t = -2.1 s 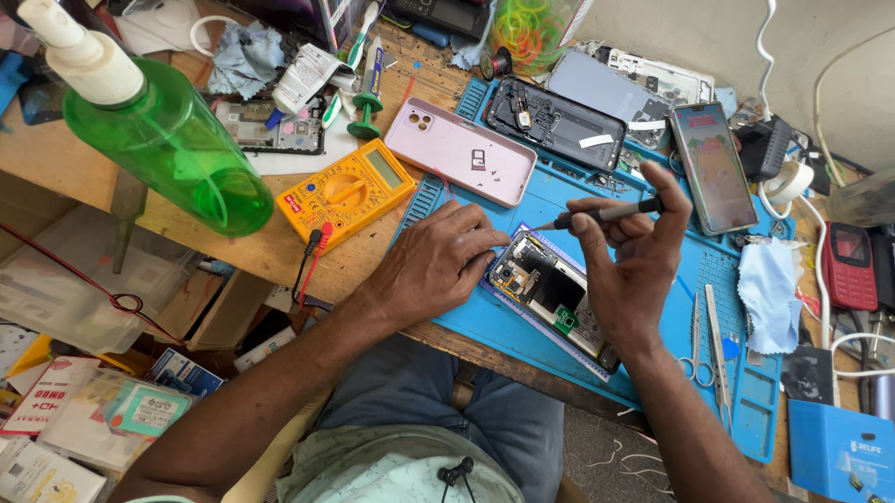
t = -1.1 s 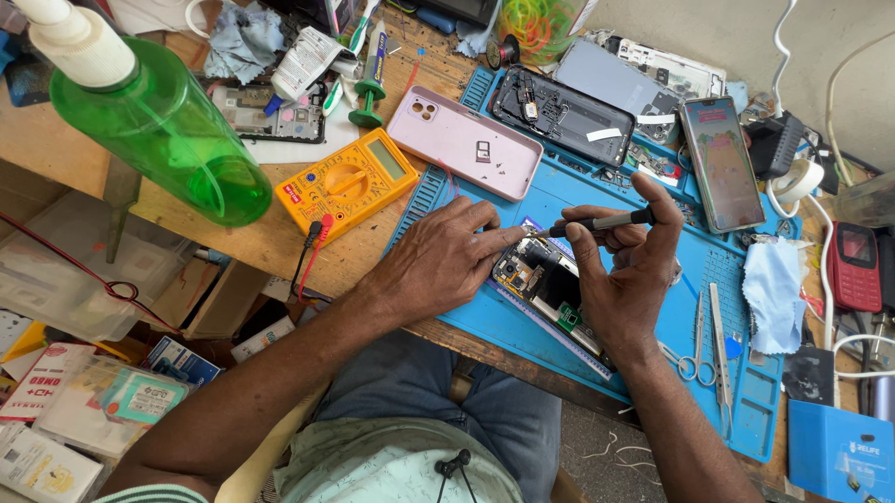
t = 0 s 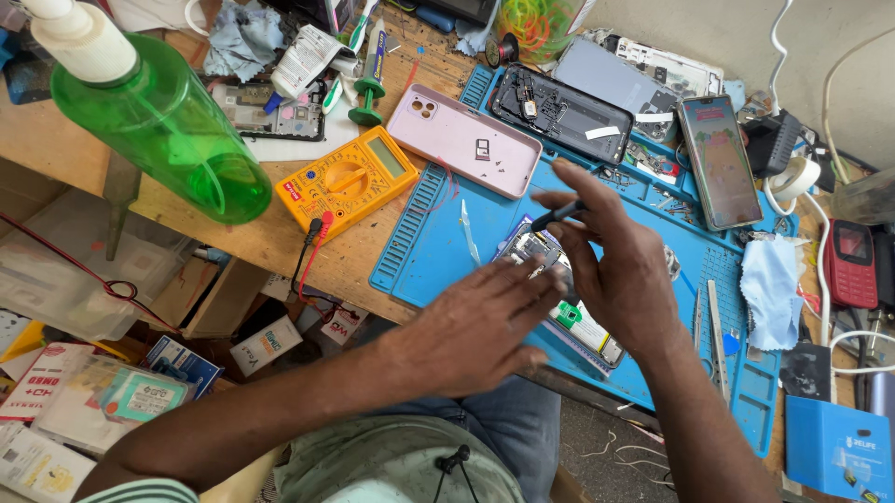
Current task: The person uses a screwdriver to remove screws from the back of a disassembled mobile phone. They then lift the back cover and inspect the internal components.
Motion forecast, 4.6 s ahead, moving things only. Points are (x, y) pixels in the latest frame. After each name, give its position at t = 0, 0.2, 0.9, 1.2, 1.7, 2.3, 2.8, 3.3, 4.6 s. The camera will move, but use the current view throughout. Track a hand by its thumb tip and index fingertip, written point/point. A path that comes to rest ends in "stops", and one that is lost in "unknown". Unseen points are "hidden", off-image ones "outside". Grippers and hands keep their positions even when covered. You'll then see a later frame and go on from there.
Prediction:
black and silver precision screwdriver: (557, 215) (567, 213) (569, 206) (567, 194) (561, 142) (540, 142) (618, 178) (644, 179) (626, 234)
left hand: (545, 358)/(557, 279) (559, 388)/(564, 299) (559, 388)/(561, 296) (567, 391)/(570, 293) (574, 403)/(575, 300) (572, 402)/(577, 301) (510, 198)/(514, 187) (539, 192)/(534, 209) (481, 234)/(465, 230)
right hand: (557, 232)/(566, 170) (537, 214)/(567, 158) (530, 207)/(568, 153) (544, 216)/(558, 154) (551, 145)/(590, 80) (534, 148)/(567, 85) (613, 175)/(683, 115) (644, 175)/(721, 115) (611, 217)/(603, 208)

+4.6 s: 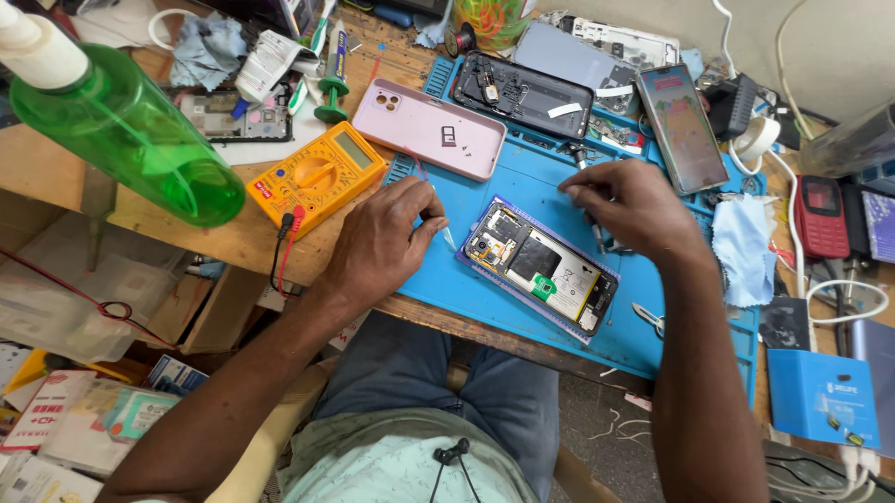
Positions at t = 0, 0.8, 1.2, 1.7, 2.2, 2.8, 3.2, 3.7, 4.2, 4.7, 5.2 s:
black and silver precision screwdriver: (590, 212) (605, 173) (579, 181) (569, 179) (564, 179) (537, 180) (526, 179) (540, 177) (531, 181) (530, 173) (532, 180)
left hand: (444, 221)/(428, 217) (453, 221)/(441, 213) (477, 243)/(482, 210) (476, 244)/(483, 211) (474, 247)/(486, 212) (528, 356)/(533, 273) (531, 363)/(534, 272) stops
right hand: (574, 197)/(567, 189) (599, 172)/(647, 124) (579, 173)/(631, 129) (562, 178)/(614, 134) (560, 177)/(610, 133) (511, 189)/(538, 131) (513, 192)/(516, 132) (513, 183)/(541, 124) (508, 205)/(517, 138) (511, 199)/(518, 130) (510, 192)/(528, 134)

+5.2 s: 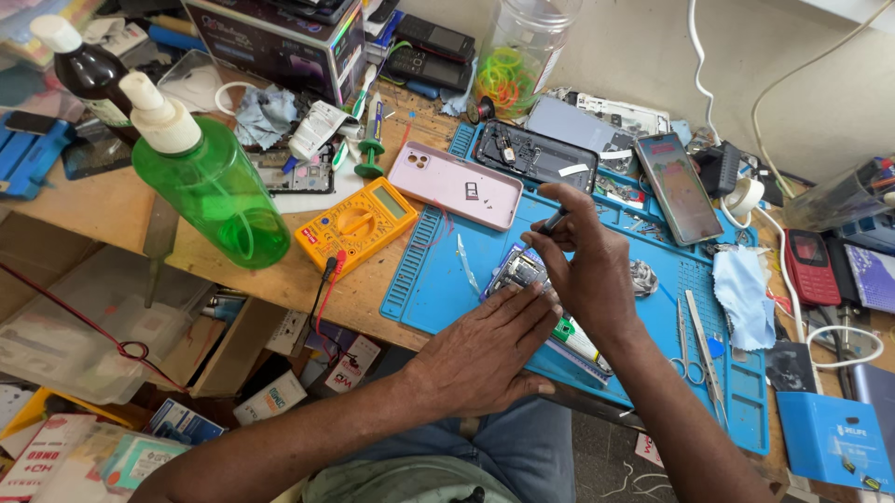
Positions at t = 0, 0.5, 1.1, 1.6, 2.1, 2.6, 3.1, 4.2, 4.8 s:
black and silver precision screwdriver: (551, 225) (544, 171) (546, 174) (708, 290) (696, 353) (683, 351) (705, 359) (736, 279) (722, 283)
left hand: (555, 391)/(553, 306) (554, 398)/(558, 308) (553, 398)/(557, 311) (559, 350)/(585, 297) (559, 352)/(595, 313) (558, 355)/(591, 317) (591, 331)/(603, 329) (635, 234)/(624, 253) (628, 238)/(620, 266)
right hand: (531, 235)/(549, 186) (534, 175)/(565, 124) (538, 174)/(579, 124) (692, 284)/(784, 268) (674, 345)/(768, 341) (662, 344)/(747, 339) (697, 350)/(790, 360) (720, 268)/(833, 278) (695, 278)/(809, 281)

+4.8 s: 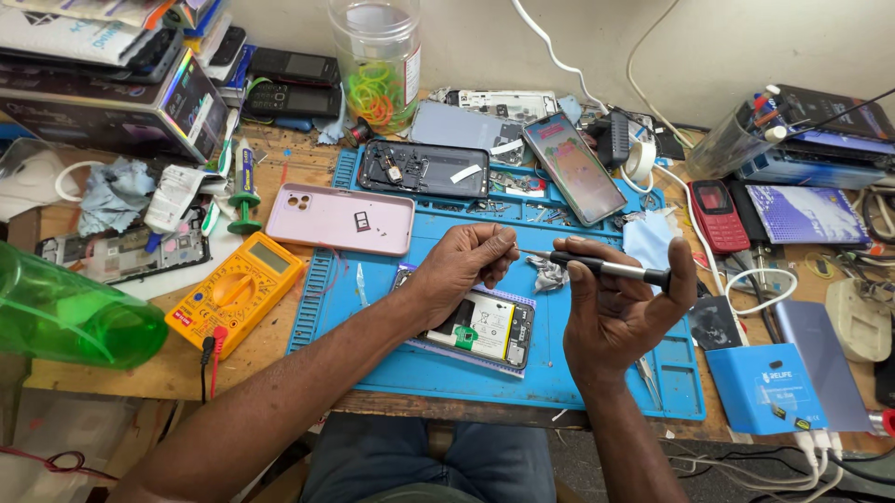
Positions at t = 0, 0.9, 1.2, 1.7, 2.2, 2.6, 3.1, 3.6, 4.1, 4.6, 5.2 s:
black and silver precision screwdriver: (598, 265) (564, 263) (566, 260) (576, 263) (618, 259) (641, 262) (602, 223) (569, 238) (567, 235) (573, 234) (601, 253)
left hand: (510, 232)/(513, 261) (504, 249)/(512, 234) (467, 266)/(473, 270) (463, 280)/(469, 281) (488, 251)/(485, 243) (488, 228)/(493, 217) (487, 214)/(491, 208) (484, 210)/(490, 208) (487, 214)/(495, 212) (491, 217)/(499, 217) (504, 241)/(507, 230)
right hand: (575, 263)/(675, 246) (541, 267)/(601, 221) (549, 259)/(613, 224) (556, 261)/(626, 229) (597, 254)/(691, 235) (626, 252)/(730, 242) (576, 220)/(678, 183) (541, 241)/(629, 210) (542, 238)/(628, 202) (552, 239)/(639, 208) (578, 250)/(677, 229)

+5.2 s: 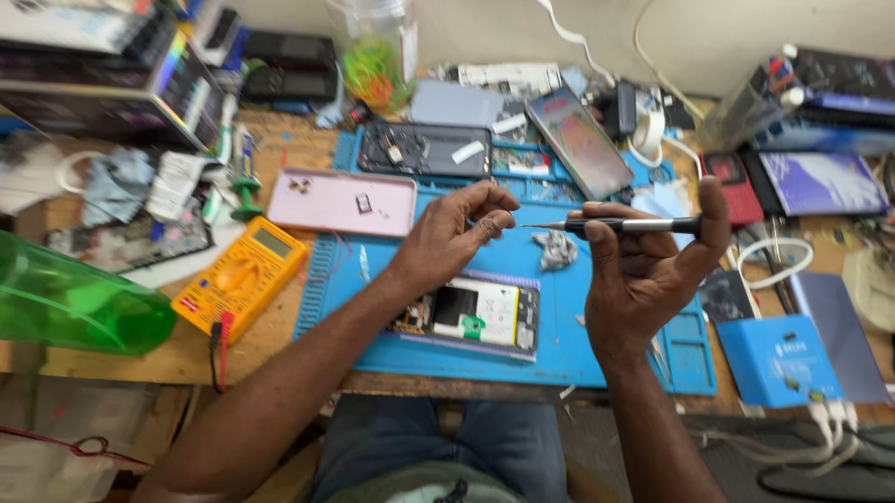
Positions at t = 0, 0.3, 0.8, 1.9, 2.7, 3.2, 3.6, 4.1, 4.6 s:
black and silver precision screwdriver: (618, 225) (617, 292) (598, 307) (566, 292) (549, 297) (563, 295) (555, 289) (599, 203) (384, 156)
left hand: (515, 216)/(517, 204) (494, 356)/(522, 291) (495, 352)/(528, 280) (495, 347)/(516, 274) (491, 351)/(518, 270) (490, 349)/(509, 278) (490, 345)/(507, 272) (504, 356)/(528, 275) (497, 354)/(524, 277)
right hand: (594, 223)/(703, 197) (593, 289)/(689, 270) (578, 305)/(651, 284) (551, 292)/(562, 247) (536, 312)/(541, 259) (539, 301)/(564, 255) (540, 301)/(551, 245) (569, 217)/(631, 153) (380, 164)/(373, 102)

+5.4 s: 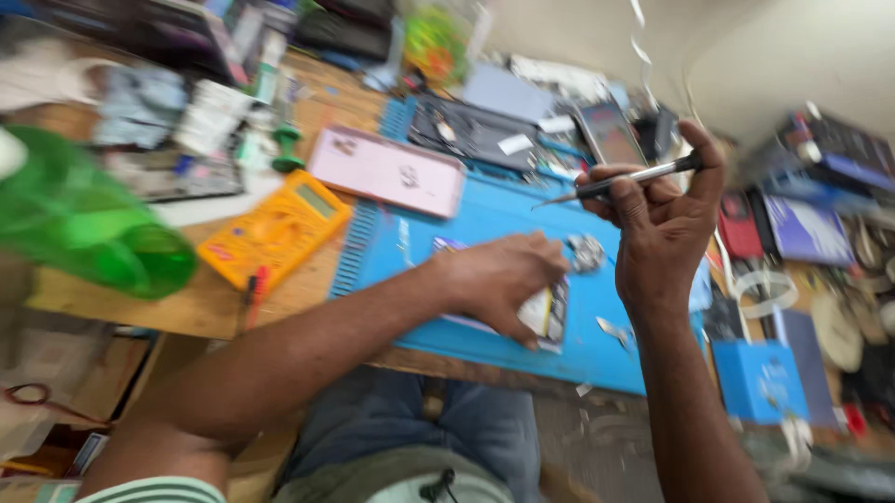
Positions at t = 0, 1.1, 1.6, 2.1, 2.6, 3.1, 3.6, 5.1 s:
black and silver precision screwdriver: (622, 180) (641, 308) (640, 307) (641, 310) (637, 307) (617, 288) (612, 282) (606, 288)
left hand: (523, 345)/(553, 278) (525, 346)/(557, 275) (526, 352)/(563, 300) (524, 352)/(567, 280) (522, 353)/(555, 283) (524, 349)/(551, 283) (522, 346)/(555, 278) (519, 344)/(548, 283)
right hand: (620, 176)/(681, 132) (634, 308)/(699, 285) (631, 308)/(694, 284) (634, 310)/(699, 294) (628, 304)/(687, 285) (589, 278)/(635, 240) (596, 290)/(634, 247) (588, 295)/(611, 246)

